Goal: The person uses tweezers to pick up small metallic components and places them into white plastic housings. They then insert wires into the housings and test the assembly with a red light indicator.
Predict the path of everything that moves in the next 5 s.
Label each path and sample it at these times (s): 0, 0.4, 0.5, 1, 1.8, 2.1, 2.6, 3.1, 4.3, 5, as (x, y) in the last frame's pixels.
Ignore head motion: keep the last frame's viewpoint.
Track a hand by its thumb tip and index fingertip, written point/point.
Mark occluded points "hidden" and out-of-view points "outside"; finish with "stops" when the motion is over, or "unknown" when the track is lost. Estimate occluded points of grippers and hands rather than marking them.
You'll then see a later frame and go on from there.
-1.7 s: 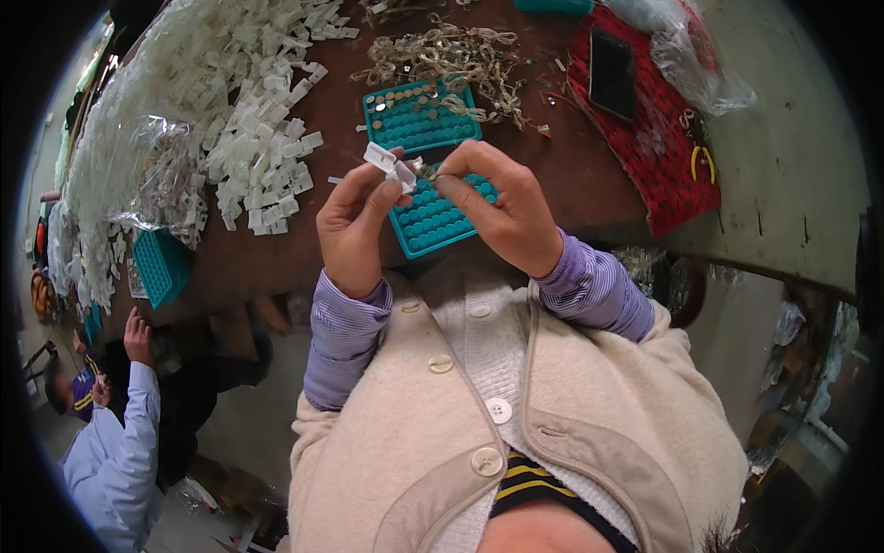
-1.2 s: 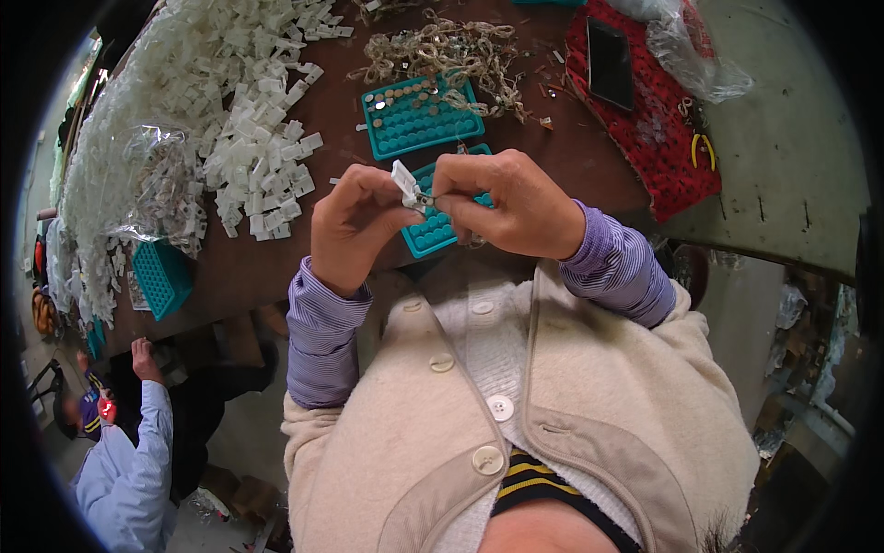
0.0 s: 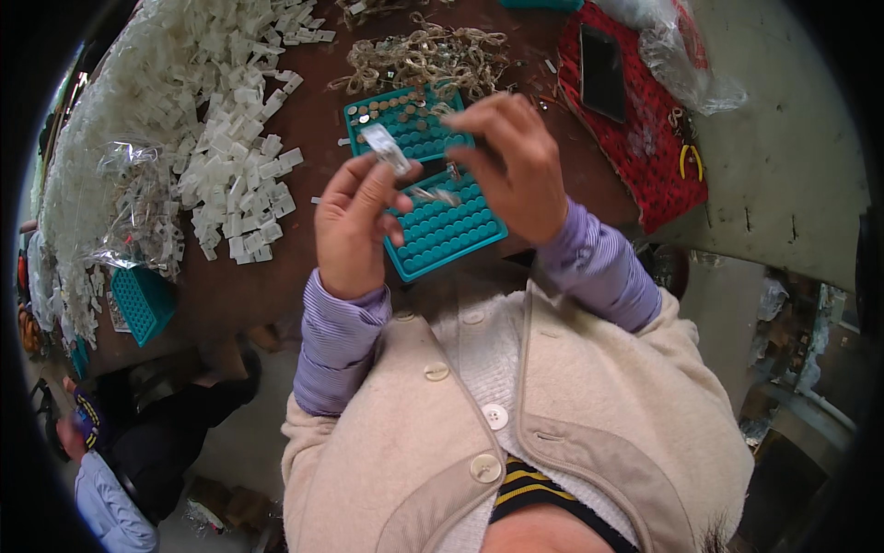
white hinged plastic housing: (387, 149) (370, 127) (376, 128) (373, 137) (425, 143) (366, 145) (437, 149) (456, 163) (520, 186) (513, 208)
coiled LED wire with circuit board: (434, 196) (423, 169) (425, 170) (422, 180) (408, 187) (403, 190) (452, 206) (452, 232) (536, 215) (524, 241)
left hand: (380, 167)/(390, 155) (360, 146)/(373, 129) (363, 147)/(377, 130) (359, 154)/(374, 137) (427, 180)/(426, 154) (364, 165)/(373, 151) (441, 181)/(436, 156) (436, 182)/(448, 170) (515, 183)/(516, 167) (510, 209)/(515, 192)
right hand: (448, 156)/(456, 131) (489, 90)/(482, 75) (468, 102)/(463, 95) (437, 115)/(428, 107) (446, 178)/(435, 164) (428, 119)/(422, 113) (449, 165)/(454, 152) (468, 159)/(468, 141) (566, 250)/(588, 196) (552, 236)/(570, 184)

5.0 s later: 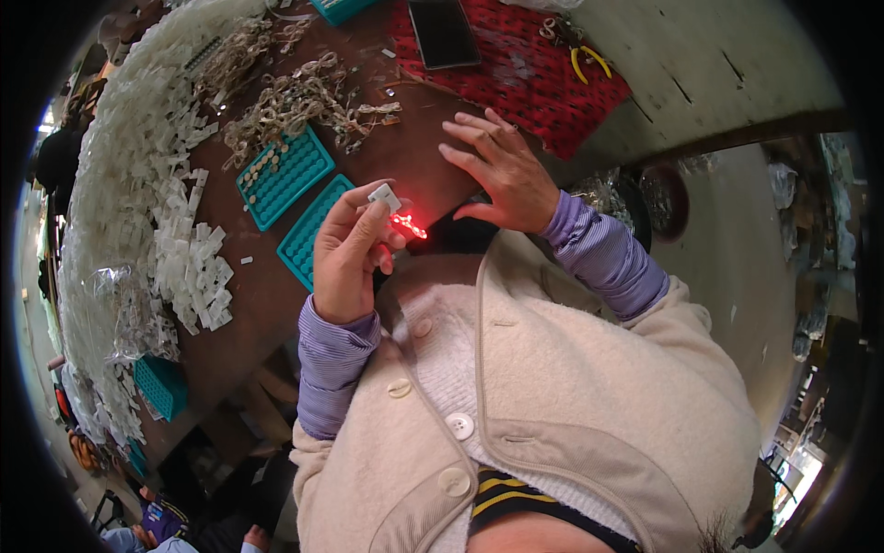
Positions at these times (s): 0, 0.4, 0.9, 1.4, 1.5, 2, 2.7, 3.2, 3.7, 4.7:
white hinged plastic housing: (384, 199) (411, 211) (388, 230) (366, 216) (368, 212) (373, 200) (279, 211) hidden hidden hidden
coiled LED wire with circuit board: (409, 225) (430, 240) (407, 241) (386, 236) (382, 235) hidden hidden hidden hidden hidden
coiled LED wire with circuit board: hidden hidden hidden hidden hidden hidden (358, 120) (302, 226) (320, 210) (266, 242)
left hand: (374, 202)/(384, 184) (407, 216)/(413, 194) (398, 245)/(391, 218) (358, 224)/(371, 203) (359, 219)/(372, 200) (364, 210)/(368, 189) (302, 185)/(276, 149) (298, 238)/(290, 229) (319, 223)/(302, 194) (255, 256)/(244, 240)
right hand: (463, 207)/(446, 149) (495, 185)/(483, 176) (408, 224)/(408, 212) (390, 220)/(394, 212) (393, 213)/(400, 206) (396, 193)/(399, 173) (357, 102)/(355, 94) (322, 221)/(315, 205) (339, 207)/(336, 205) (281, 247)/(282, 245)

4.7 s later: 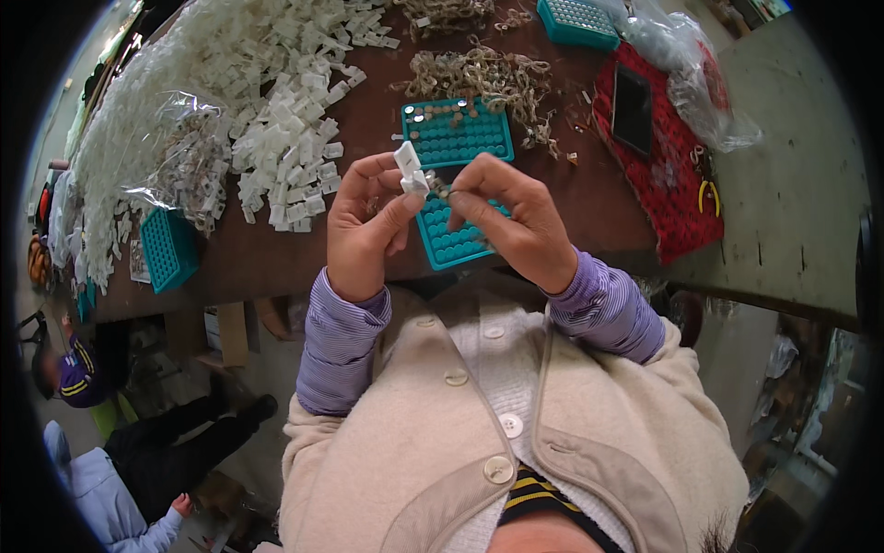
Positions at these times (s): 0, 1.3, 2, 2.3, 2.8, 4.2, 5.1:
white hinged plastic housing: (410, 169) (469, 207) (453, 202) (461, 209) (464, 224) (423, 161) (380, 140)
coiled LED wire with circuit board: (439, 187) (484, 229) (474, 219) (481, 232) (522, 291) (460, 205) (410, 181)
left hand: (412, 191)/(401, 168) (465, 231)/(458, 208) (453, 224)/(442, 207) (466, 237)/(449, 213) (467, 256)/(450, 230) (415, 177)/(425, 172) (366, 155)/(379, 143)
right hand: (454, 201)/(456, 200) (493, 235)/(496, 241) (483, 229)/(488, 234) (491, 242)/(497, 250) (480, 264)/(489, 262) (462, 182)/(467, 167) (433, 126)/(429, 119)

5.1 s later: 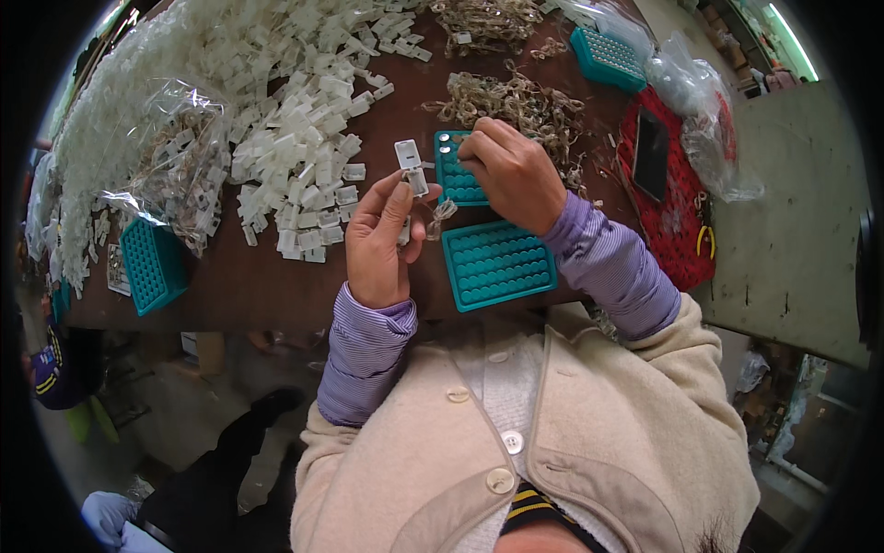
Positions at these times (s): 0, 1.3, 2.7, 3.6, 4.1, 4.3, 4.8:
white hinged plastic housing: (403, 232) hidden (567, 266) (552, 266) (538, 272) (545, 278) (566, 294)
white hinged plastic housing: (412, 167) (429, 168) (604, 240) (578, 234) (567, 244) (576, 247) (599, 269)
coiled LED wire with circuit board: (441, 217) (450, 210) hidden (584, 261) (572, 269) (583, 273) (586, 264)
left hand: (396, 184)/(408, 170) (441, 193)/(433, 172) (591, 229)/(592, 240) (572, 228)/(579, 221) (560, 236)/(569, 233) (572, 241)/(579, 235) (594, 266)/(591, 263)
right hand: (468, 159)/(467, 151) (457, 173)/(461, 155) (606, 263)/(626, 261) (661, 228)/(663, 226) (638, 227)/(645, 225) (641, 240)/(644, 241) (607, 279)/(620, 278)

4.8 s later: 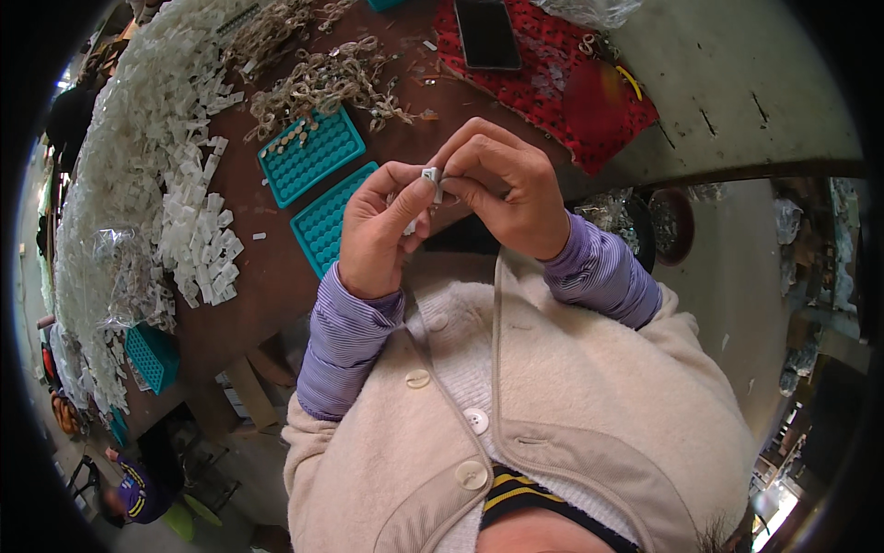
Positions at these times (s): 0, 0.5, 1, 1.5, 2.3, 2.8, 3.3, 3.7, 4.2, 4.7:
white hinged plastic housing: (431, 181) (390, 170) (373, 197) (293, 233) (257, 231) (234, 229) (257, 268) (283, 274) (292, 251) (263, 231)
white hinged plastic housing: hidden hidden hidden hidden hidden (257, 173) (280, 214) (306, 223) (313, 204) (263, 178)
coiled LED wire with circuit board: (429, 182) (413, 171) hidden hidden hidden hidden hidden hidden hidden (301, 244)
coiled LED wire with circuit board: hidden hidden (380, 136) (323, 185) (354, 123) (275, 200) (336, 270) (370, 279) (336, 229) (310, 188)
left hand: (422, 181)/(429, 179) (366, 159)/(389, 167) (392, 172)/(374, 145) (313, 194)/(306, 186) (222, 153)/(213, 152) (253, 190)/(256, 184) (297, 240)/(273, 226) (322, 247)/(300, 236) (314, 211)/(318, 205) (258, 194)/(270, 178)
right hand: (448, 186)/(454, 178) (430, 133)/(429, 120) (392, 152)/(391, 145) (341, 188)/(333, 167) (355, 115)/(361, 111) (292, 206)/(290, 194) (303, 236)/(310, 233) (336, 247)/(333, 241) (351, 212)/(354, 205) (321, 125)/(318, 122)

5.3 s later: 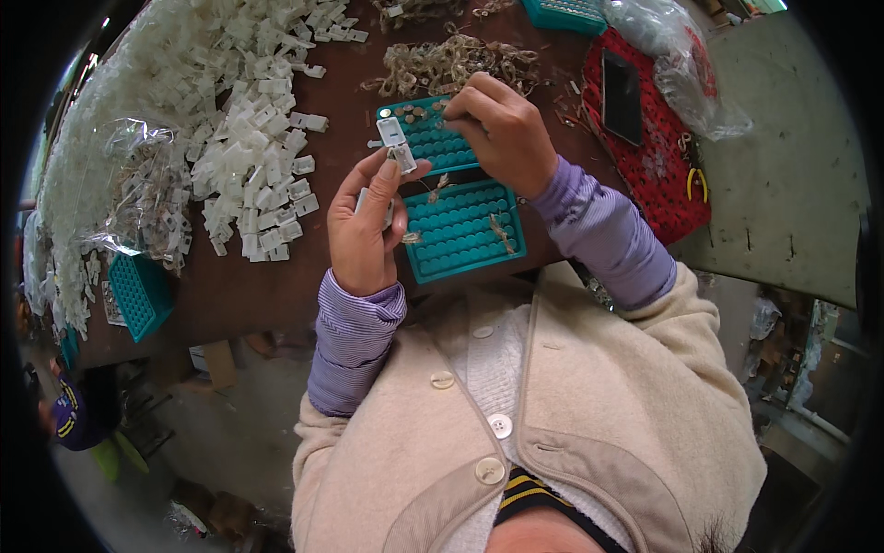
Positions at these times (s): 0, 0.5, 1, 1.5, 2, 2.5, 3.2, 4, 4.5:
white hinged plastic housing: (369, 205) (425, 215) (367, 206) (429, 217) (430, 225) (446, 236) (448, 239) (498, 192) (546, 238)
white hinged plastic housing: (396, 145) (469, 158) (396, 148) (473, 165) (485, 177) (498, 188) (508, 206) (524, 147) (577, 206)
coiled LED wire with circuit board: (412, 238) hidden hidden hidden hidden hidden hidden (509, 239) (553, 271)
coiled LED wire with circuit board: (438, 188) (490, 210) (416, 222) (487, 237) (483, 242) (499, 245) (501, 261) (556, 180) (594, 241)
left hand: (388, 162)/(399, 148) (477, 199)/(463, 165) (391, 171)/(404, 161) (482, 203)/(470, 176) (472, 203)/(477, 188) (500, 223)/(491, 198) (496, 217)/(499, 197) (516, 143)/(524, 138) (574, 201)/(577, 192)
right hand: (451, 117)/(451, 110) (492, 180)/(498, 173) (442, 123)/(439, 115) (486, 186)/(497, 170) (504, 173)/(504, 139) (513, 205)/(516, 187) (526, 197)/(542, 191) (645, 183)/(652, 179) (656, 168)/(661, 167)

